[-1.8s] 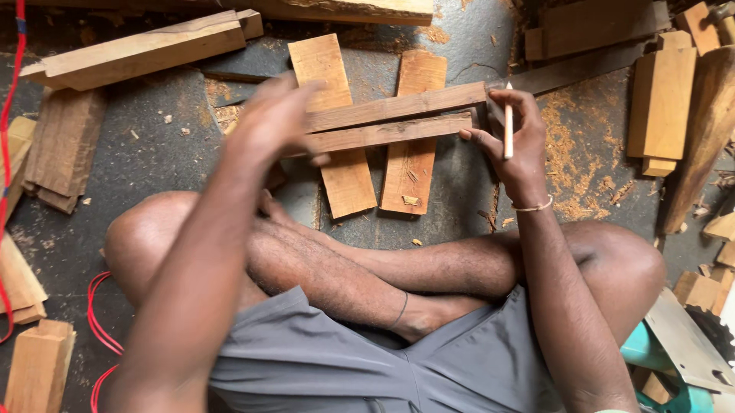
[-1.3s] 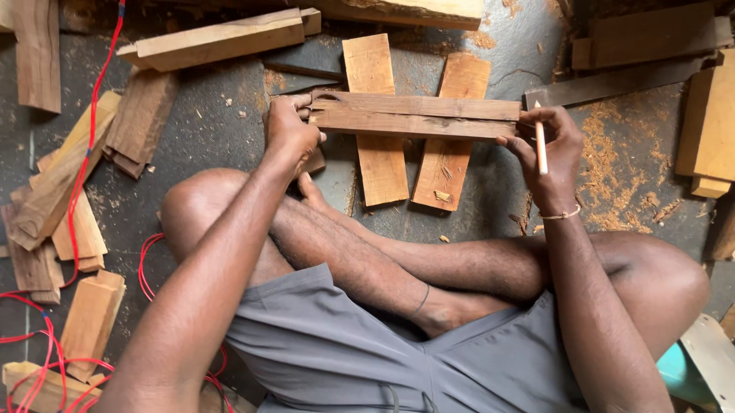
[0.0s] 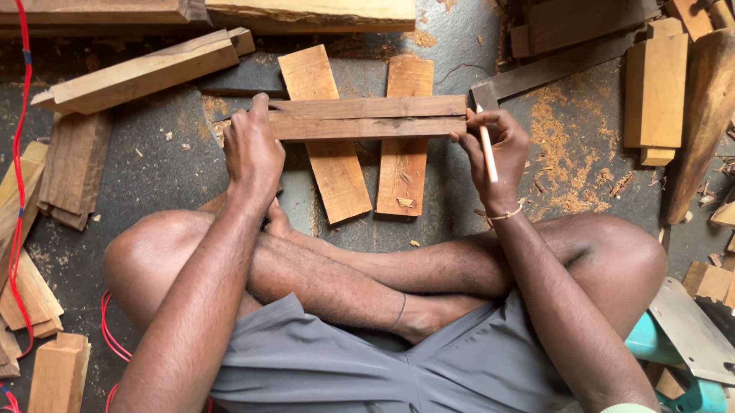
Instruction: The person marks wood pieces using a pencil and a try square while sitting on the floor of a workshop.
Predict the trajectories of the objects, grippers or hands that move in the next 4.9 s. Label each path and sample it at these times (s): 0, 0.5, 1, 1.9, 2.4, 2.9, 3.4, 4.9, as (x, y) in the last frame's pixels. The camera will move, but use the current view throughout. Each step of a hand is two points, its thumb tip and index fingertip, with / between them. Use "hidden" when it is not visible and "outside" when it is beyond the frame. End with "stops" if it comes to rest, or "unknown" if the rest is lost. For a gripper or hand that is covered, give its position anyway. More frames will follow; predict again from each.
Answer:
brown wood piece with notched end: (367, 108) (364, 107) (352, 110) (353, 115) (355, 129) (355, 129) (359, 121) (352, 122)
brown wood piece with dark knot: (365, 128) (363, 128) (352, 130) (353, 135) (353, 153) (353, 153) (360, 142) (351, 142)
pencil: (487, 146) (481, 147) (519, 130) (547, 132) (449, 266) (530, 163) (468, 133) (471, 137)
metal try square: (534, 73) (534, 73) (534, 73) (536, 63) (471, 104) (428, 100) (437, 108) (429, 104)
left hand: (259, 128)/(260, 97) (252, 134)/(250, 96) (362, 136)/(372, 95) (364, 138)/(379, 101) (481, 197)/(468, 116) (419, 178)/(431, 128) (401, 183)/(434, 143) (384, 148)/(430, 133)
right hand: (458, 127)/(470, 118) (451, 131)/(466, 125) (493, 110)/(511, 101) (516, 114)/(538, 107) (427, 207)/(447, 215) (475, 177)/(496, 124) (445, 153)/(450, 115) (442, 156)/(451, 116)

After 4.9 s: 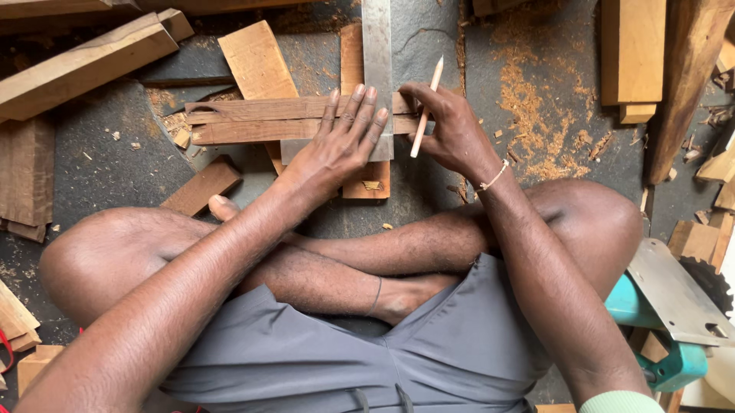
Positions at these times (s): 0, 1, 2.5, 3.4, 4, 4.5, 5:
pencil: (427, 107) (422, 108) (425, 112) (422, 112) (429, 114) (430, 156) (432, 159)
metal try square: (378, 78) (374, 80) (380, 75) (378, 70) stops
left hand: (341, 131)/(385, 108) (352, 137)/(383, 106) (358, 158)/(394, 111) (351, 158)/(389, 109) (348, 151)/(382, 112) stops
right hand: (401, 131)/(402, 87) (394, 136)/(395, 88) (402, 136)/(401, 91) (397, 136)/(397, 85) (409, 102)/(413, 93) (408, 151)/(405, 144) (409, 154)/(408, 151)

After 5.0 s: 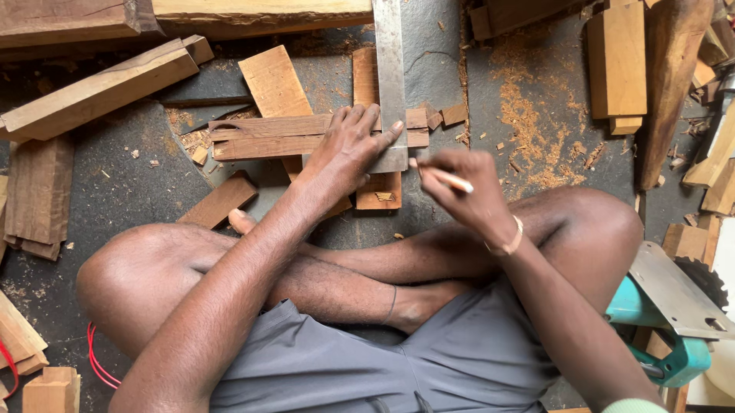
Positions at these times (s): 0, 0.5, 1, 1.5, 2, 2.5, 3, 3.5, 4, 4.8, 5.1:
brown wood piece with notched end: (317, 125) (317, 123) (319, 126) (342, 110) stops
brown wood piece with dark knot: (316, 145) (314, 144) (320, 145) (343, 133) stops
pencil: (444, 177) (448, 192) (422, 180) (463, 190) (403, 272) (409, 188) (327, 160) (321, 161) (320, 154) (309, 158) (308, 157)
metal try square: (390, 86) (392, 87) (394, 84) (430, 103) (334, 148) (287, 115) (269, 90) (259, 99) (250, 102) stops
left hand: (360, 163)/(401, 125) (358, 162)/(402, 124) (370, 159)/(402, 129) (311, 147)/(307, 44) (400, 232)/(369, 189) (328, 194)/(319, 180) (321, 161)/(318, 156) (297, 160)/(300, 159) (261, 157)/(268, 150) stops
right hand: (423, 171)/(420, 168) (429, 179)/(424, 175) (397, 153)/(413, 156) (430, 163)/(458, 171) (352, 237)/(376, 256) (372, 162)/(362, 136) (320, 181)/(289, 160) (310, 175)/(283, 159) (310, 180)/(280, 153) (316, 170)/(268, 145) (314, 169)/(267, 145)

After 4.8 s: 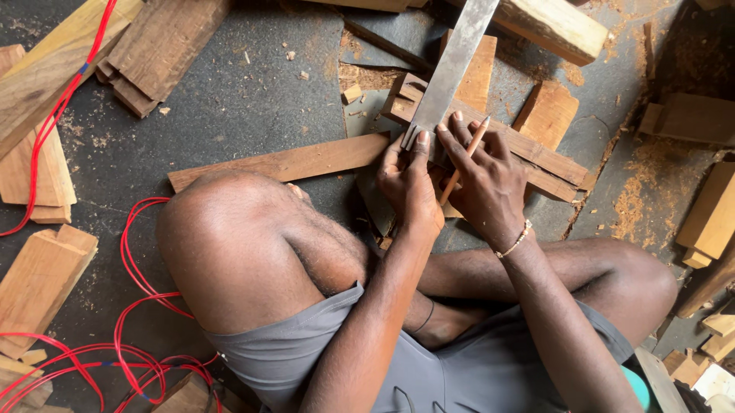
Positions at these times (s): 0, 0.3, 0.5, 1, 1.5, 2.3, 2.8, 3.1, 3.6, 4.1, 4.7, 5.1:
pencil: (464, 162) (463, 160) (465, 162) (463, 156) (464, 157) (473, 158) (476, 158) (468, 156) (462, 157) (460, 151) (525, 102) (426, 51)
metal try square: (449, 72) (449, 71) (449, 72) (442, 69) (448, 66) (465, 72) (465, 71) (453, 70) (436, 73) (431, 71) (439, 68) (441, 64)
left hand: (419, 133)/(418, 125) (420, 134)/(419, 127) (422, 133)/(419, 127) (422, 129)/(384, 84) (421, 119)/(390, 81) (430, 118)/(401, 80) (449, 120)/(392, 90) (438, 120)/(370, 114) (434, 124)/(426, 116) (425, 114)/(414, 113) stops
right hand: (452, 173)/(439, 127) (450, 170)/(438, 126) (457, 173)/(439, 128) (452, 174)/(436, 126) (452, 167)/(438, 125) (458, 164)/(451, 125) (460, 169)/(456, 127) (455, 166)/(445, 126) (445, 174)/(439, 120) (443, 174)/(433, 124) (498, 89)/(487, 102) (418, 88)/(414, 82)

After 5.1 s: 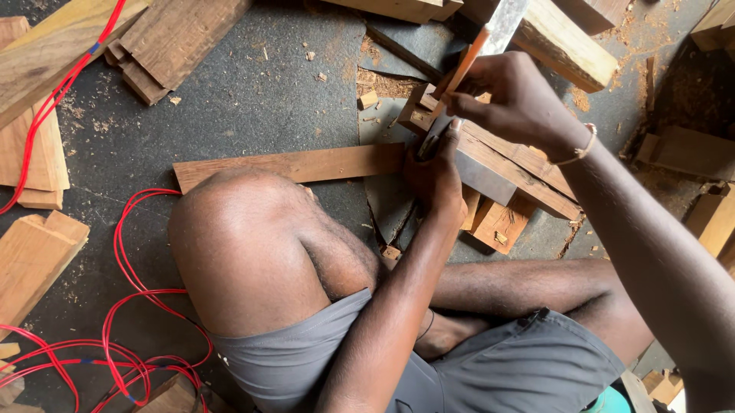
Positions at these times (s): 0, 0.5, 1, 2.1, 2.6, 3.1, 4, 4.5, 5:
brown wood piece with notched end: (509, 147) (509, 147) (509, 147) (509, 147) (520, 161) (512, 161) (546, 171) (535, 169) (536, 160)
brown wood piece with dark knot: (497, 164) (497, 164) (497, 164) (497, 164) (507, 179) (501, 178) (538, 190) (527, 185) (525, 177)
pencil: (463, 67) (483, 38) (451, 75) (545, 241) (691, 242) (684, 212) (576, 167) (574, 173) (709, 178)
metal try square: (471, 80) (468, 85) (474, 81) (561, 151) outside outside stops
left hand: (453, 125)/(437, 126) (456, 125)/(438, 124) (455, 129)/(439, 123) (534, 202)/(501, 190) (509, 178)/(564, 154) (501, 162)/(518, 157) (514, 213)/(566, 162) (499, 172)/(542, 144) (484, 164)/(537, 138)
right hand: (451, 101)/(446, 95) (473, 57)/(469, 52) (444, 103)/(442, 101) (542, 210)/(548, 208) (664, 250)/(684, 238) (651, 205)/(667, 196) (548, 212)/(569, 162) (540, 215)/(562, 167) (645, 199)/(677, 178)

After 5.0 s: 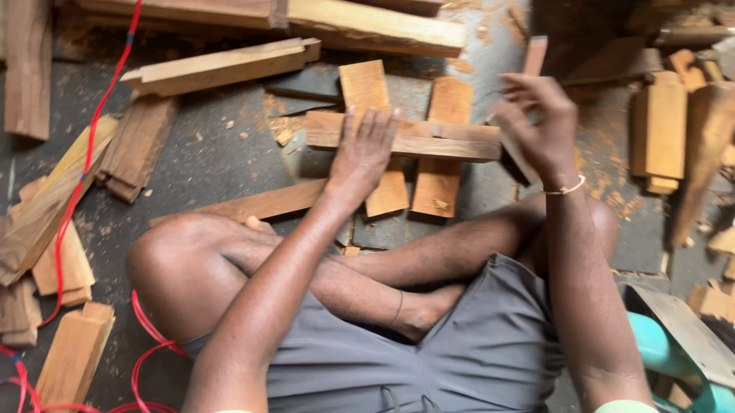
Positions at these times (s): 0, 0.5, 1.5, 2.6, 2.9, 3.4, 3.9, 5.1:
pencil: (532, 69) (524, 122) (593, 183) (474, 191) (472, 190) (472, 192) (472, 190) (553, 180)
metal try square: (534, 86) (530, 93) (601, 110) (480, 114) (479, 115) (478, 119) (475, 119) (467, 115)
left hand: (369, 153)/(392, 113) (367, 141)/(381, 121) (453, 210)/(458, 143) (421, 192)/(452, 149) (408, 193)/(456, 149) (415, 199)/(461, 143) (420, 201)/(455, 148) (411, 199)/(450, 151)
right hand: (496, 114)/(510, 83) (498, 160)/(515, 141) (544, 203)/(545, 199) (456, 178)/(463, 180) (452, 177)/(463, 180) (456, 177)/(466, 181) (455, 176)/(464, 180) (506, 179)/(545, 174)

